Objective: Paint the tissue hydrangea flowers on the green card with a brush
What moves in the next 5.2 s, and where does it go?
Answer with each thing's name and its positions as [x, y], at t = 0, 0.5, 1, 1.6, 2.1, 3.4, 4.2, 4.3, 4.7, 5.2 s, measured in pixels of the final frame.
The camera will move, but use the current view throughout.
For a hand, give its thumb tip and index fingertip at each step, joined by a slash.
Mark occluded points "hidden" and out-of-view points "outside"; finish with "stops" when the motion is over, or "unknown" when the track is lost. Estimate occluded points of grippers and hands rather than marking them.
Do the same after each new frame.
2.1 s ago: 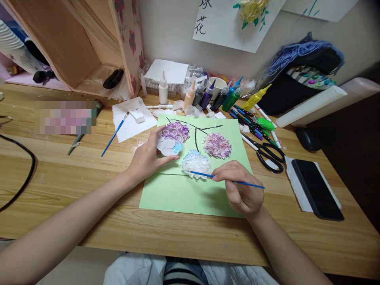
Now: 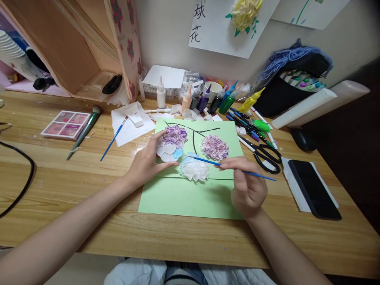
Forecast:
long blue paintbrush: [230, 167] [232, 168] [231, 168] [231, 166] [230, 166] [238, 164] [242, 160] [234, 160] [231, 161] [255, 155]
right hand: [234, 169]/[222, 169] [237, 169]/[224, 172] [233, 168]/[220, 171] [234, 166]/[223, 170] [234, 165]/[223, 170] [246, 165]/[233, 166] [251, 157]/[237, 161] [244, 155]/[230, 161] [241, 157]/[228, 162] [259, 157]/[243, 156]

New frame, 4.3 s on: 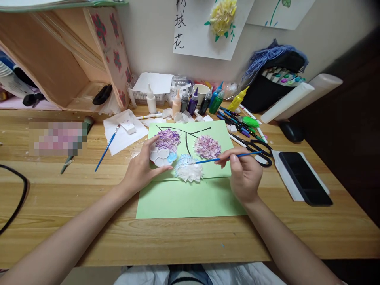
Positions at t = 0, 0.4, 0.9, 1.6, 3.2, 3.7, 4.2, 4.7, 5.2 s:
white flower-shaped paint palette: [163, 154] [164, 153] [162, 152] [242, 168] [251, 178] [250, 178] [251, 178] [252, 181] [253, 181]
long blue paintbrush: [224, 158] [222, 160] [243, 152] [229, 164] [250, 156] stops
left hand: [172, 167]/[159, 137] [171, 167]/[159, 137] [171, 164]/[158, 137] [257, 182]/[237, 151] [264, 190]/[243, 164] [263, 190]/[242, 164] [263, 190]/[242, 164] [265, 192]/[245, 166] [266, 193]/[246, 167]
right hand: [231, 154]/[220, 160] [229, 155]/[218, 161] [245, 154]/[231, 154] [242, 174]/[237, 171] [311, 187]/[328, 189] [305, 189]/[322, 187] unknown

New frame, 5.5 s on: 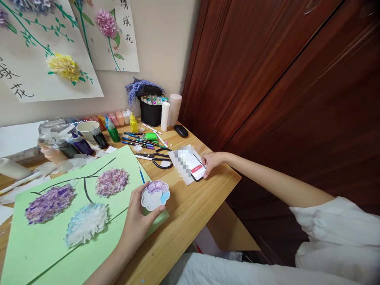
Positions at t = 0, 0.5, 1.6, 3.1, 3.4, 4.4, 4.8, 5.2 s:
right hand: [205, 181]/[207, 167] [204, 179]/[206, 167] [200, 149]/[187, 152] [200, 151]/[190, 158] [203, 149]/[193, 150] [189, 149]/[183, 154] [212, 151]/[203, 162] [199, 156]/[189, 156]

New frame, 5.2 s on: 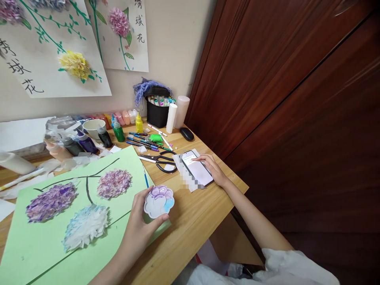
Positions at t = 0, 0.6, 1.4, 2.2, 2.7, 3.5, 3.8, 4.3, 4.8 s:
white flower-shaped paint palette: [159, 202] [159, 202] [158, 201] [158, 201] [159, 201] [159, 202] [159, 202] [134, 252] outside
long blue paintbrush: [147, 181] [147, 181] [147, 181] [147, 181] [147, 181] [147, 181] [147, 181] [134, 197] [141, 170]
left hand: [165, 209]/[154, 189] [165, 209]/[155, 188] [164, 208]/[155, 188] [164, 208]/[154, 188] [164, 207]/[154, 187] [165, 208]/[154, 188] [166, 209]/[155, 188] outside/[136, 220] [30, 275]/outside
right hand: [205, 162]/[195, 160] [223, 161]/[211, 170] [218, 188]/[209, 184] [210, 167]/[203, 161] [212, 169]/[203, 165] [206, 168]/[199, 163] [214, 168]/[207, 163] [131, 218]/[119, 218] [114, 178]/[106, 175]

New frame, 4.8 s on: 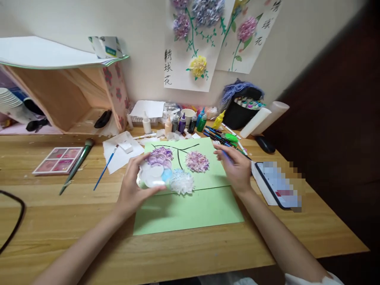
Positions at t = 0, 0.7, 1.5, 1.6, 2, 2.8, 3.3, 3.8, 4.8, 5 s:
white flower-shaped paint palette: [154, 174] [167, 179] [166, 178] [166, 178] [166, 178] [166, 178] [154, 167] stops
long blue paintbrush: [229, 157] [216, 186] [216, 187] [217, 187] [221, 189] [223, 192] [221, 174] [214, 179] [215, 181] [217, 181]
left hand: [168, 187]/[155, 155] [174, 195]/[166, 162] [173, 195]/[166, 162] [174, 195]/[166, 162] [173, 195]/[166, 162] [173, 194]/[165, 162] [162, 174]/[149, 154] stops
right hand: [218, 153]/[212, 148] [199, 185]/[193, 184] [197, 186]/[191, 184] [198, 185]/[193, 184] [200, 186]/[195, 185] [201, 187]/[196, 189] [209, 169]/[203, 171] [203, 177]/[198, 180] [202, 178]/[198, 183] [203, 179]/[198, 184]

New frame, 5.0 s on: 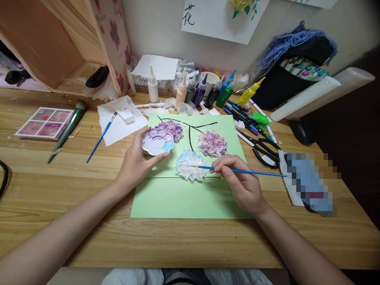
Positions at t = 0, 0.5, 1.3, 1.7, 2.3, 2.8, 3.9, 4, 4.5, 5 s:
white flower-shaped paint palette: [158, 142] [158, 143] [159, 143] [158, 143] [158, 143] [159, 143] [159, 144] [158, 143] [166, 151] [170, 157]
long blue paintbrush: [237, 171] [238, 170] [238, 172] [238, 173] [237, 173] [241, 176] [241, 170] [242, 170] [240, 172] [226, 176]
left hand: [167, 152]/[152, 128] [167, 152]/[153, 128] [167, 152]/[153, 128] [168, 152]/[153, 128] [168, 153]/[153, 128] [168, 153]/[154, 129] [168, 153]/[153, 129] [168, 153]/[153, 129] [174, 166]/[163, 131] [178, 177]/[170, 137]
right hand: [222, 167]/[215, 172] [222, 167]/[216, 171] [224, 168]/[218, 171] [221, 170]/[217, 172] [221, 170]/[217, 173] [221, 172]/[216, 176] [226, 167]/[220, 172] [228, 166]/[221, 171] [234, 171]/[218, 170] [220, 175]/[203, 175]

